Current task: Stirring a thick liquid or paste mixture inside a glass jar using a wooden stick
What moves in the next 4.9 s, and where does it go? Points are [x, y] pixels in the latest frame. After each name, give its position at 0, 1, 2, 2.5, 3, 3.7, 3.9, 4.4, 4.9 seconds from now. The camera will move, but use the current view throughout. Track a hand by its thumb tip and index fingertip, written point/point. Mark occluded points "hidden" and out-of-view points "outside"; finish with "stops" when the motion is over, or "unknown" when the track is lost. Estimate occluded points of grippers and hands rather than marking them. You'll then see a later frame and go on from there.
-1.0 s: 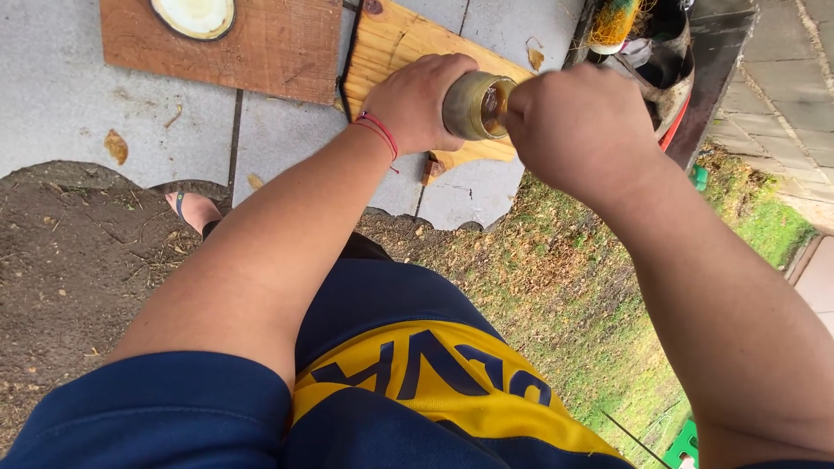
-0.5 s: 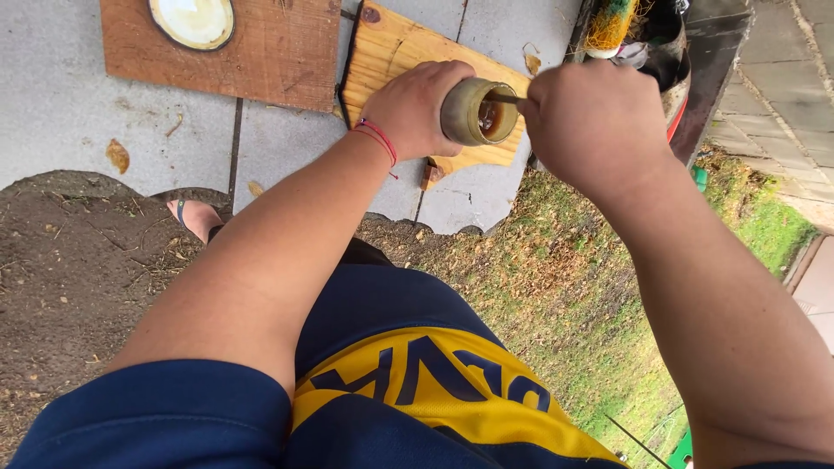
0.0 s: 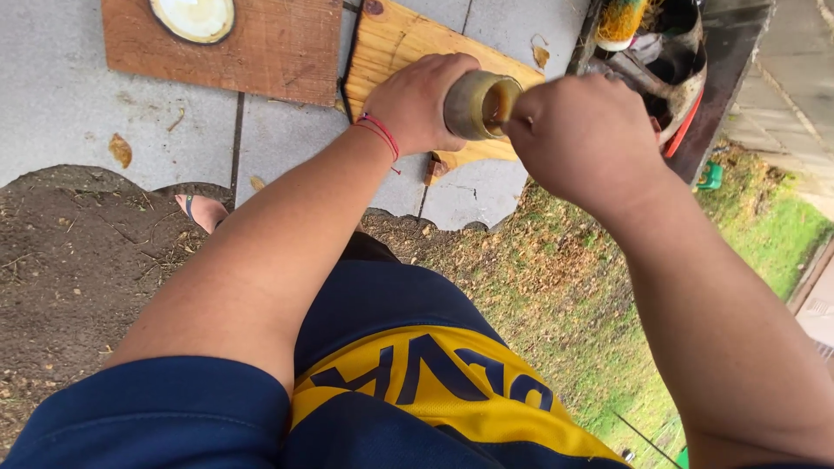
glass jar: [478, 106] [460, 108] [465, 109] stops
wooden stirring stick: [506, 121] [535, 120] [531, 115] [524, 106] [520, 119] [514, 119] [529, 99] [521, 100] [522, 122]
right hand: [528, 119]/[539, 148] [524, 114]/[523, 133] [533, 107]/[529, 125] [510, 98]/[510, 99] [525, 117]/[526, 126] [505, 116]/[508, 125] [536, 92]/[538, 104] [521, 90]/[509, 105] [524, 115]/[522, 128]

